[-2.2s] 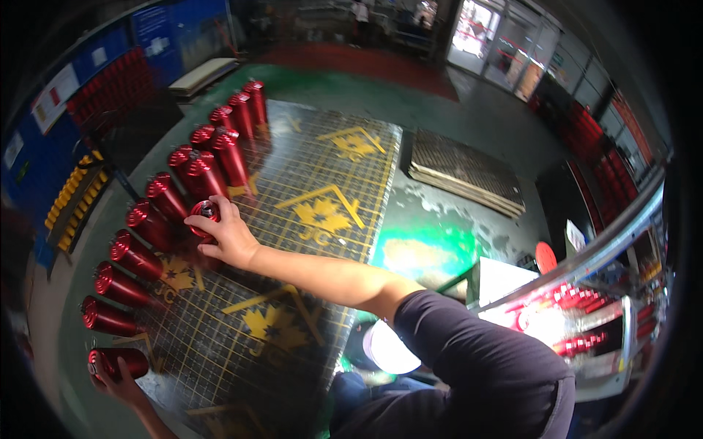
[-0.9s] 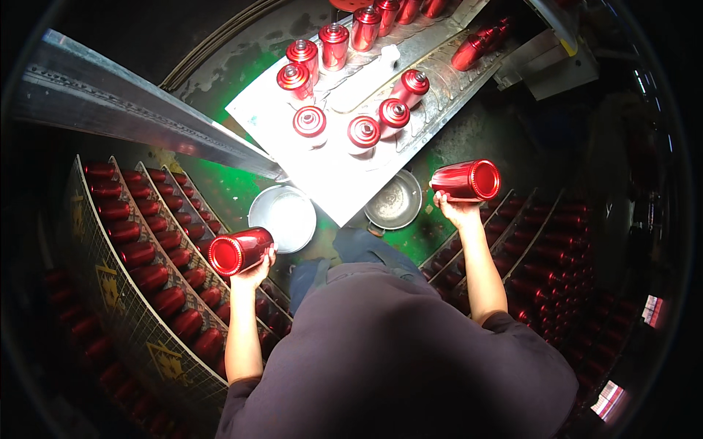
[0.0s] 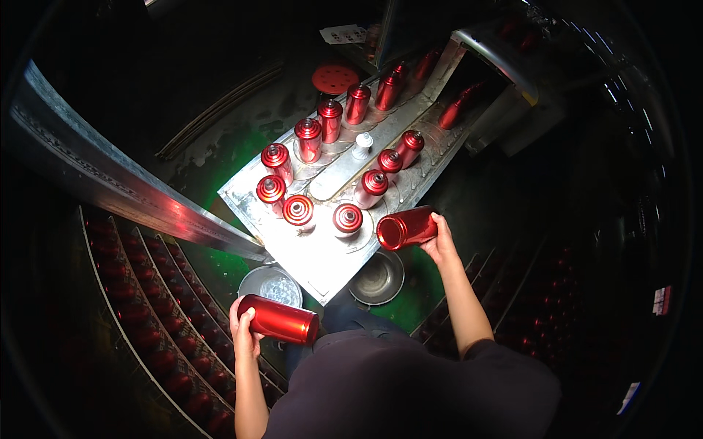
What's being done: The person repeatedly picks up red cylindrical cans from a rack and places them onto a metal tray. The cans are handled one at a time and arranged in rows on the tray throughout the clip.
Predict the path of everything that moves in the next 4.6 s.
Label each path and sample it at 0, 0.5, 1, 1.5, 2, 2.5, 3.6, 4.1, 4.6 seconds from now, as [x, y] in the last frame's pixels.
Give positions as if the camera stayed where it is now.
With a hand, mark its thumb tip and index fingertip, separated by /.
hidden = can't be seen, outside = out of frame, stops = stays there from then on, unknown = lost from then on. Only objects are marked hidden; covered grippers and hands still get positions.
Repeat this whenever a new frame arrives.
red metal can: [278, 319] [288, 306] [304, 298] [320, 292] [348, 282] [385, 266] [435, 184] [430, 105] [392, 60]
red metal can: [408, 228] [413, 227] [429, 232] [442, 219] [447, 207] [456, 192] [468, 158] [477, 143] [484, 138]
left hand: [250, 310]/[244, 296] [273, 295]/[254, 273] [295, 286]/[275, 258] [310, 280]/[290, 246] [338, 281]/[319, 244] [382, 275]/[357, 240] [435, 195]/[421, 160] [432, 118]/[418, 82] [395, 62]/[383, 37]
right hand: [434, 214]/[427, 213] [441, 213]/[438, 206] [455, 220]/[454, 209] [466, 202]/[463, 193] [466, 189]/[462, 179] [471, 174]/[466, 161] [474, 148]/[471, 130] [480, 139]/[480, 117] [488, 137]/[487, 116]

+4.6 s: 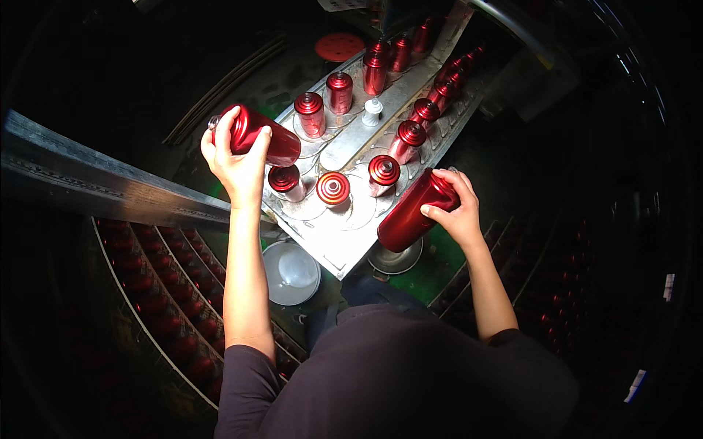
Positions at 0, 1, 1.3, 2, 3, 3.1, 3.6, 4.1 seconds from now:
red metal can: [258, 136] [318, 152] [367, 145] hidden hidden hidden hidden hidden
red metal can: [416, 211] [483, 161] [500, 128] [513, 64] [519, 59] [516, 53] [494, 18] [411, 8]
left hand: [269, 132]/[238, 110] [335, 165]/[329, 140] [372, 162]/[359, 132] [570, 16]/outside unknown
right hand: [425, 209]/[435, 173] [483, 170]/[493, 134] [500, 138]/[509, 100] [512, 71]/[514, 45] [526, 60]/[528, 37] [522, 53]/[523, 31] [500, 15]/outside [414, 4]/outside

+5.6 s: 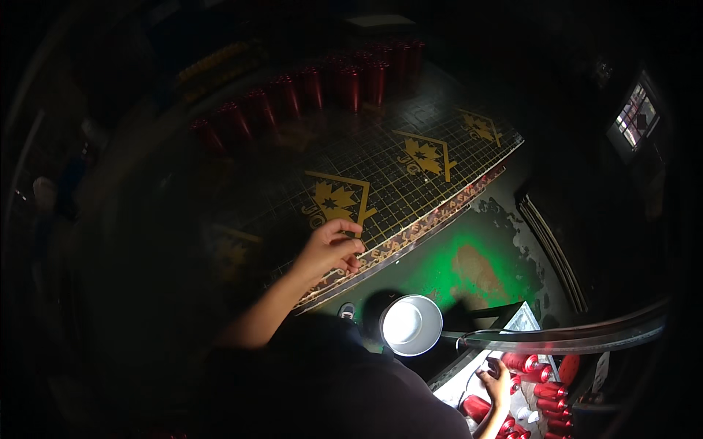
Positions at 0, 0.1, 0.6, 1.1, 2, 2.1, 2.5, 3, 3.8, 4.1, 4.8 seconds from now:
red metal can: [209, 136] [209, 136] [209, 136] [214, 130] [215, 155] [216, 153] [383, 176] [441, 286] [475, 302] [486, 317] [600, 368]
red metal can: [234, 123] [234, 123] [234, 123] [234, 123] [233, 133] [231, 129] [439, 220] outside outside outside outside
left hand: [365, 246]/[365, 234] [319, 200]/[317, 195] [248, 149]/[236, 130] [250, 156]/[240, 143] [253, 182]/[245, 170] [254, 185]/[245, 172] [344, 197]/[347, 170] [436, 282]/[437, 300] [446, 292]/[442, 325] [456, 306]/[456, 321] [577, 363]/[610, 291]
right hand: [480, 375]/[494, 359] [464, 333]/[473, 315] [334, 182]/[326, 149] [272, 145]/[254, 129] [267, 153]/[253, 139] [273, 156]/[262, 138] [422, 252]/[441, 216] outside outside outside unknown

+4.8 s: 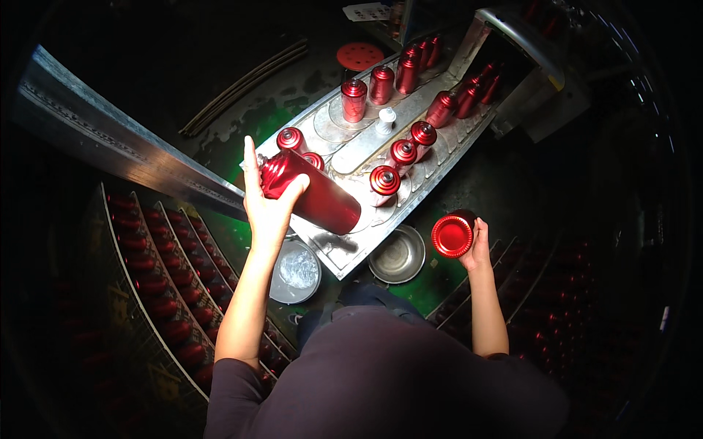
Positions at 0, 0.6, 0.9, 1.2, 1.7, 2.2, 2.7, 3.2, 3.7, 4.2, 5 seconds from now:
red metal can: [310, 192] [322, 98] [325, 117] [328, 129] [336, 166] stops
red metal can: [455, 234] [478, 258] [478, 258] [473, 248] [466, 213] [447, 172] [431, 130] [402, 82] [375, 75] [336, 98] [315, 137]
left hand: [306, 180]/[248, 139] [303, 115]/[277, 97] [304, 145]/[284, 123] [308, 161]/[294, 140] [313, 194]/[286, 173] [298, 271]/[286, 261] [308, 288]/[299, 280] [297, 296]/[288, 289] [295, 310]/[286, 306] [302, 317]/[294, 313] [297, 296]/[293, 287]
right hand: [479, 217]/[461, 212] [505, 246]/[491, 240] [506, 246]/[490, 241] [500, 235]/[484, 231] [498, 199]/[488, 187] [484, 159]/[478, 145] [456, 119]/[463, 98] [406, 75]/[417, 48] [368, 72]/[370, 48] [332, 105]/[325, 83] [395, 178]/[400, 154]

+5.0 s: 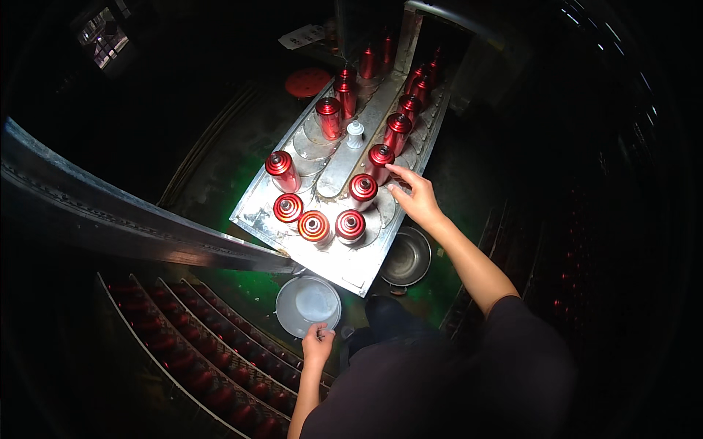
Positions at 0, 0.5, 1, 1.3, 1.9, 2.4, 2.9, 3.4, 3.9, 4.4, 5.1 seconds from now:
red metal can: hidden hidden outside outside outside [304, 356] [245, 325] [247, 326] [255, 329] [242, 293] [294, 239]
red metal can: hidden hidden hidden outside outside [401, 393] [376, 309] [394, 271] [365, 200] [363, 169] [374, 148]
left hand: [332, 332]/[325, 325] [341, 341]/[347, 333] [365, 397]/[381, 403] outside outside [311, 350]/[323, 330] [248, 317]/[265, 316] [245, 316]/[258, 314] [243, 323]/[249, 312] [275, 303]/[258, 286] [324, 258]/[323, 236]
right hand: [391, 190]/[388, 167] [441, 355]/[463, 343] outside outside outside [415, 407]/[441, 393] [399, 302]/[362, 298] [418, 269]/[393, 264] [380, 188]/[392, 169] [370, 173]/[362, 151] [417, 294]/[425, 277]

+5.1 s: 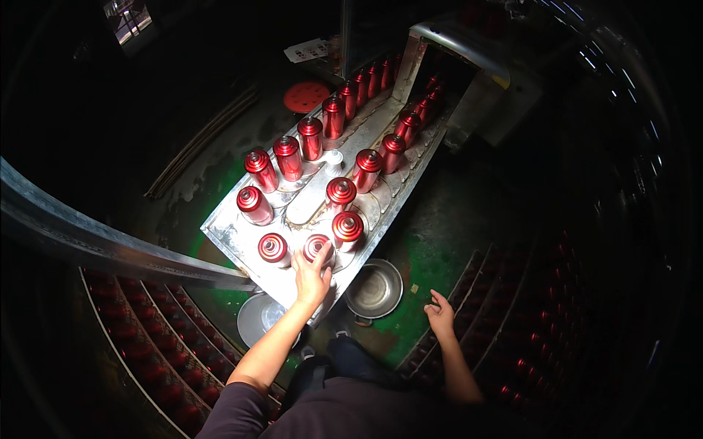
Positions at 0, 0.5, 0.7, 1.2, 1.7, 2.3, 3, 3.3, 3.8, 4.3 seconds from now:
red metal can: [319, 251] [289, 301] [289, 301] [289, 301] [289, 301] hidden hidden hidden hidden hidden
left hand: [327, 272]/[329, 247] [325, 362]/[322, 342] [311, 370]/[309, 355] [304, 376]/[303, 362] [298, 376]/[297, 362] [294, 381]/[295, 370] [302, 397]/[302, 389] [304, 394]/[301, 389] [315, 385]/[309, 385] [318, 388]/[311, 390]
right hand: [423, 306]/[430, 288] [357, 343]/[357, 328] [333, 362]/[330, 347] [327, 379]/[325, 365] [317, 388]/[316, 374] [302, 391]/[302, 378] [319, 401]/[318, 387] [325, 401]/[325, 388] [349, 405]/[353, 392] [369, 409]/[375, 397]

